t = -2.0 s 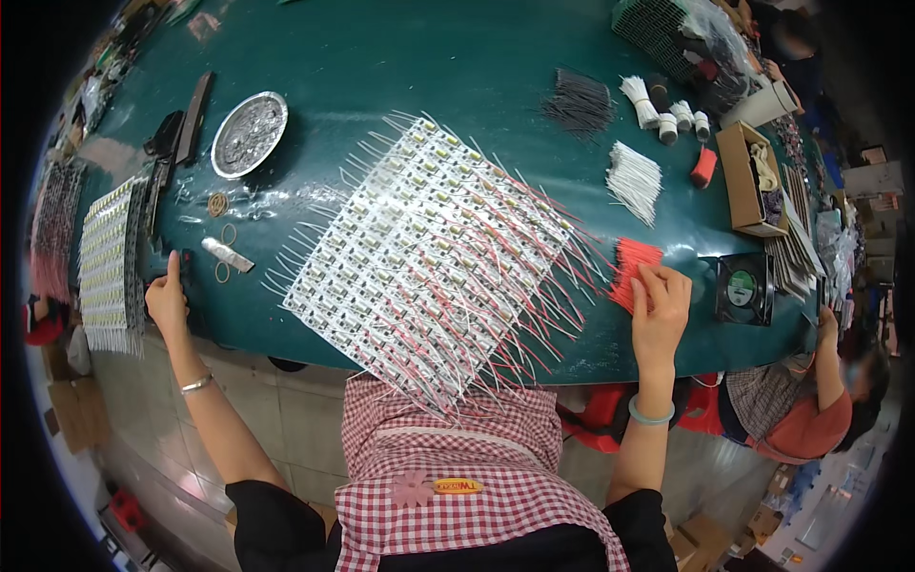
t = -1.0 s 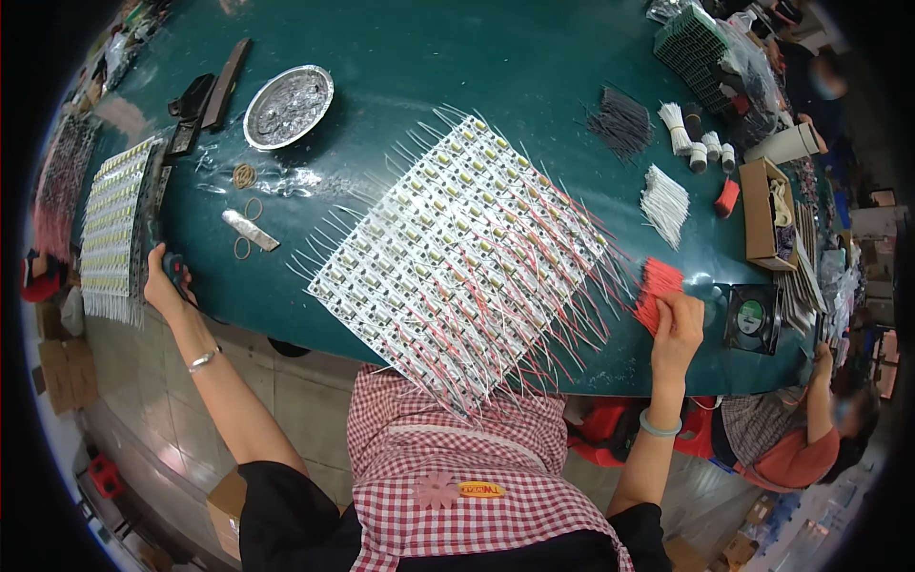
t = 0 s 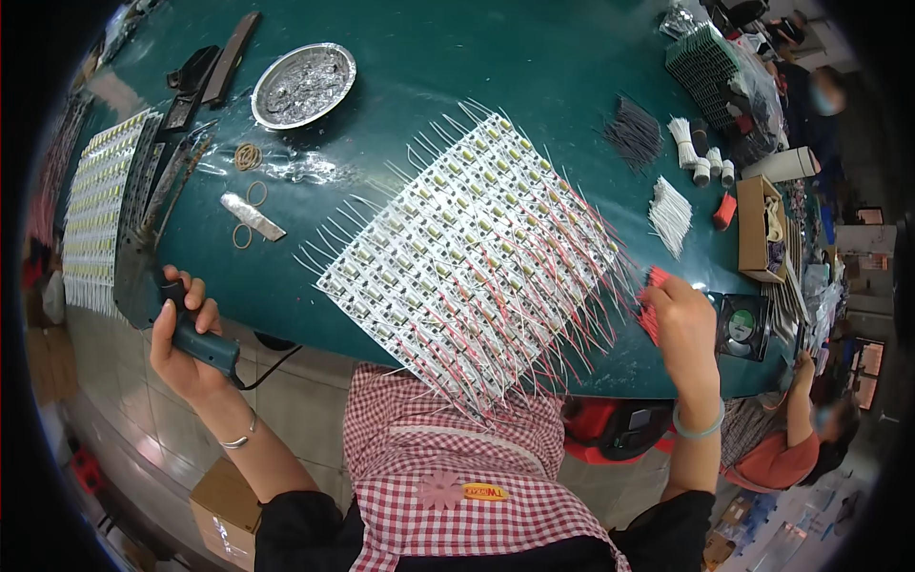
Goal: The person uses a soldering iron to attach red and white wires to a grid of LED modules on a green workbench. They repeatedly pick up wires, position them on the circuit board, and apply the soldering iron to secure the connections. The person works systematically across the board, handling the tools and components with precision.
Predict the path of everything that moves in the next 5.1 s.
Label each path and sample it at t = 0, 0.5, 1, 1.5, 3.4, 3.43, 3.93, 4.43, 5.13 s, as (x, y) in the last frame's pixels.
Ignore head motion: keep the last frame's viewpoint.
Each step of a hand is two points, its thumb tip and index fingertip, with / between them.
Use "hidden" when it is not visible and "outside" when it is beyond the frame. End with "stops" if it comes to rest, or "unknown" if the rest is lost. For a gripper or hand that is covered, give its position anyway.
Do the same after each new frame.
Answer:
dark green soldering gun: (146, 286) (174, 328) (216, 335) (222, 348) hidden hidden (352, 197) (426, 238) (458, 242)
small bunch of red and white wires: hidden hidden hidden (633, 308) (671, 222) (669, 221) (660, 206) (549, 196) (550, 195)
left hand: (169, 307)/(172, 268) (189, 356)/(209, 315) (233, 372)/(251, 336) (243, 388)/(258, 345) unknown
right hand: (658, 308)/(655, 299) (647, 304)/(643, 294) (651, 316)/(646, 303) (645, 321)/(641, 311) (672, 224)/(675, 219) (672, 224)/(676, 219) (666, 216)/(664, 205) (567, 216)/(564, 190) (563, 220)/(563, 190)

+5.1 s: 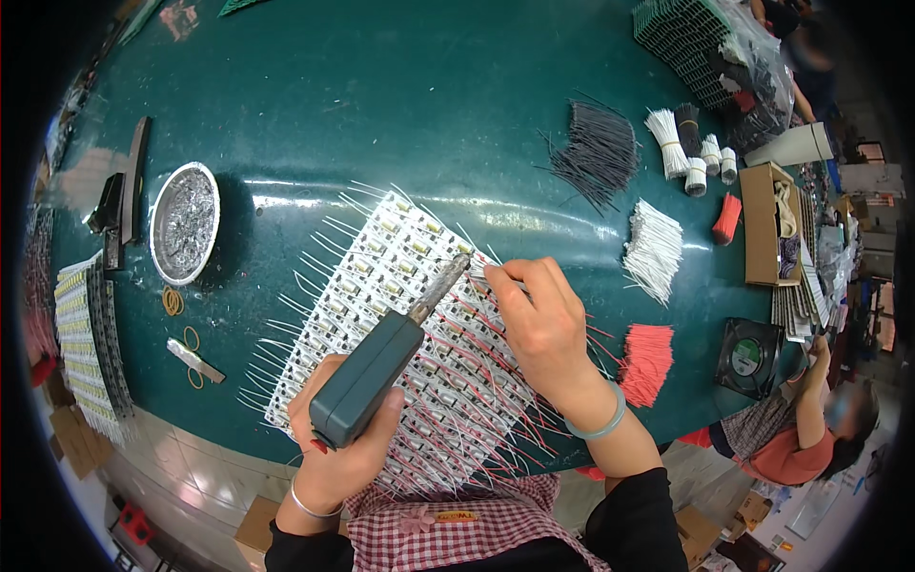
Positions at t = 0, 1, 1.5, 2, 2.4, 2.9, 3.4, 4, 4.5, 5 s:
dark green soldering gun: (375, 369) (369, 373) (356, 375) (345, 378) (358, 373) (375, 365) (382, 360) (117, 484) (162, 383) (342, 393)
small bunch of red and white wires: (482, 275) (482, 271) (483, 276) (486, 287) (482, 279) (479, 272) (479, 270) (480, 270) (483, 278) (465, 291)
left hand: (394, 395)/(380, 371) (391, 395)/(379, 375) (387, 398)/(368, 367) (376, 399)/(350, 365) (382, 398)/(363, 369) (394, 390)/(381, 365) (397, 385)/(385, 364) (147, 416)/(139, 399) (208, 390)/(175, 356) (368, 416)/(347, 387)
right hand: (504, 300)/(496, 268) (504, 302)/(497, 269) (504, 303)/(499, 269) (509, 318)/(502, 285) (504, 309)/(497, 277) (499, 298)/(492, 268) (498, 295)/(493, 267) (498, 288)/(487, 265) (505, 304)/(498, 275) (489, 314)/(477, 284)

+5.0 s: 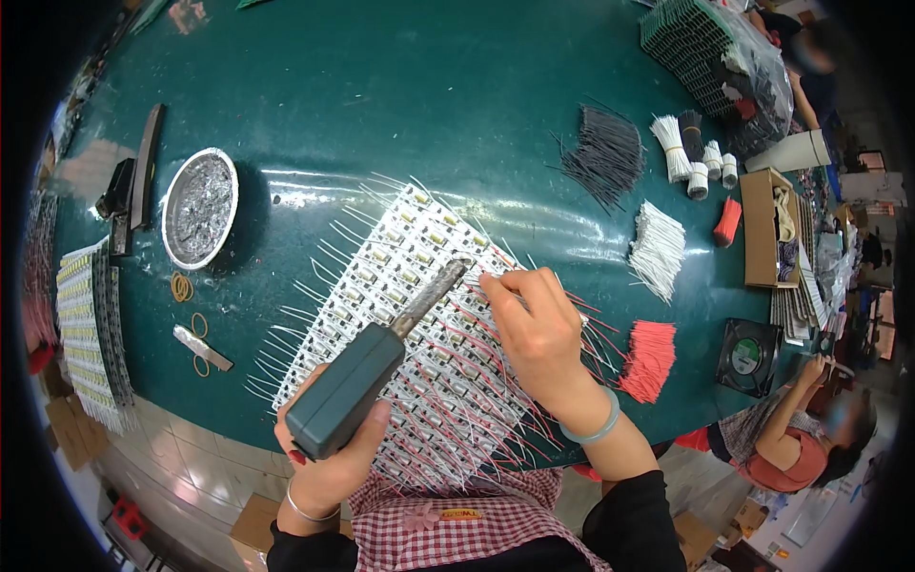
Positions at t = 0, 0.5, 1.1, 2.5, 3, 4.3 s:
dark green soldering gun: (355, 380) (377, 370) (372, 371) (359, 389) (370, 387) (335, 404)
small bunch of red and white wires: (478, 283) (478, 281) (478, 279) (469, 301) (469, 296) (462, 321)
left hand: (380, 404)/(360, 374) (393, 394)/(379, 372) (388, 394)/(376, 374) (377, 413)/(362, 389) (381, 409)/(368, 395) (359, 426)/(340, 396)
right hand: (500, 307)/(489, 276) (501, 308)/(491, 276) (500, 306)/(490, 276) (492, 325)/(482, 296) (493, 324)/(482, 294) (489, 349)/(477, 316)

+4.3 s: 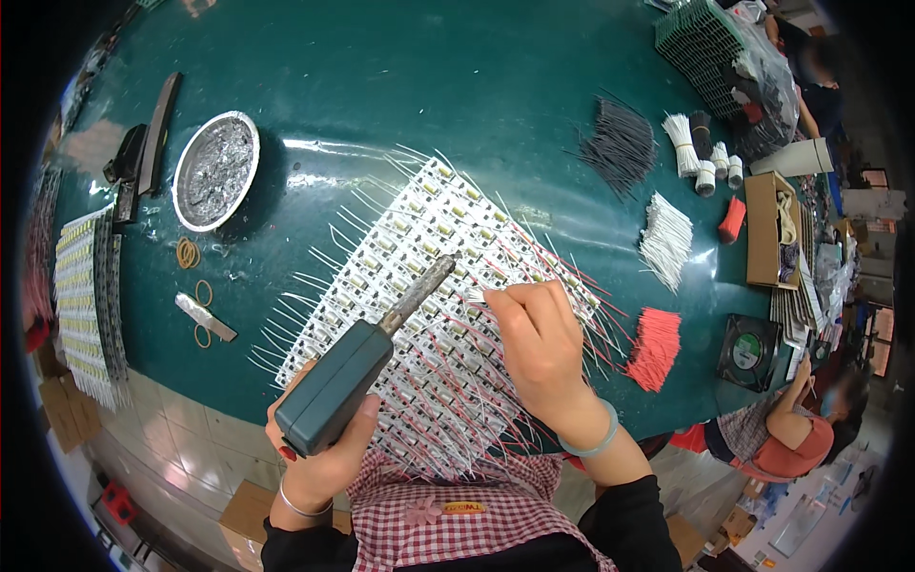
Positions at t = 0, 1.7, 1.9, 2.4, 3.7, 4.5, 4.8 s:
dark green soldering gun: (343, 378) (363, 380) (368, 378) (348, 389) (333, 392) (350, 399) (355, 395)
small bunch of red and white wires: (478, 296) (470, 291) (470, 290) (472, 289) (450, 307) (456, 306) (458, 306)
left hand: (368, 401)/(350, 369) (374, 404)/(361, 384) (377, 402)/(364, 385) (368, 409)/(357, 389) (357, 415)/(341, 386) (362, 420)/(349, 401) (365, 416)/(353, 399)
right hand: (502, 326)/(493, 291) (492, 319)/(482, 287) (492, 319)/(482, 287) (492, 318)/(481, 285) (476, 332)/(461, 304) (477, 329)/(467, 305) (479, 327)/(469, 303)

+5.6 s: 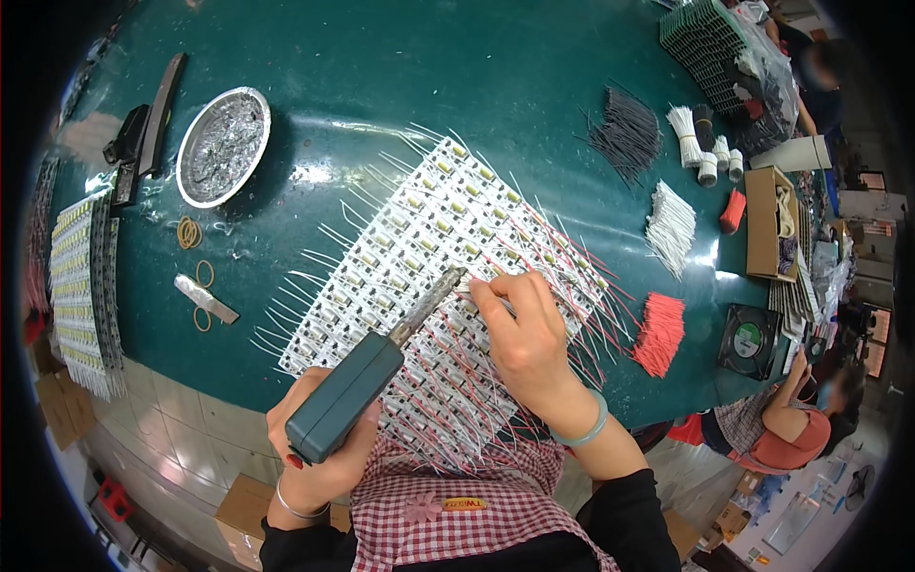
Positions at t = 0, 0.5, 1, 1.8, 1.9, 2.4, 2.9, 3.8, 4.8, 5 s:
dark green soldering gun: (353, 388) (336, 384) (339, 396) (353, 394) (355, 393) (347, 399) (337, 400) (342, 417) (329, 426) (322, 426)
small bunch of red and white wires: (467, 286) (498, 305) (458, 304) (458, 305) (458, 305) (457, 305) (459, 307) (447, 320) (445, 321) (451, 326)
left hand: (370, 406)/(357, 388) (359, 406)/(341, 377) (358, 417)/(343, 392) (363, 414)/(349, 400) (364, 413)/(350, 400) (360, 418)/(350, 402) (358, 420)/(342, 393) (355, 438)/(336, 409) (347, 442)/(333, 419) (343, 443)/(329, 418)
right hand: (491, 314)/(481, 281) (525, 334)/(517, 301) (485, 333)/(472, 304) (475, 331)/(468, 307) (476, 332)/(468, 307) (475, 331)/(468, 305) (483, 332)/(475, 305) (465, 342)/(457, 319) (465, 343)/(456, 320) (473, 348)/(464, 326)

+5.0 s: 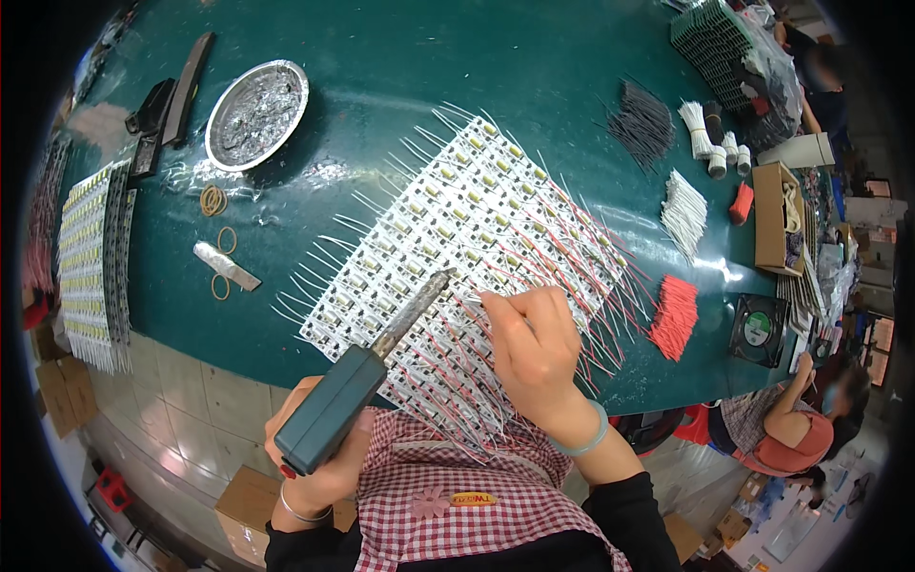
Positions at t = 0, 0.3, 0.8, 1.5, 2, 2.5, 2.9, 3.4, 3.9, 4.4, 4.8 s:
dark green soldering gun: (340, 399) (336, 399) (332, 397) (346, 410) (361, 402) (343, 412) (328, 411) (338, 419) (348, 416) (350, 416) (338, 421)
small bunch of red and white wires: (476, 297) (456, 303) (443, 310) (456, 308) (457, 307) (456, 307) (481, 326) (443, 324) stops
left hand: (362, 417)/(349, 390) (358, 418)/(343, 391) (354, 414)/(340, 390) (359, 422)/(348, 402) (368, 427)/(356, 397) (357, 427)/(345, 407) (349, 429)/(336, 405) (351, 435)/(339, 414) (361, 441)/(342, 407) (359, 438)/(345, 410) (351, 436)/(339, 415)
right hand: (497, 321)/(491, 297) (479, 330)/(468, 305) (470, 333)/(453, 312) (474, 328)/(465, 309) (476, 327)/(467, 309) (475, 325)/(466, 308) (497, 346)/(489, 326) (461, 344)/(451, 327) stops

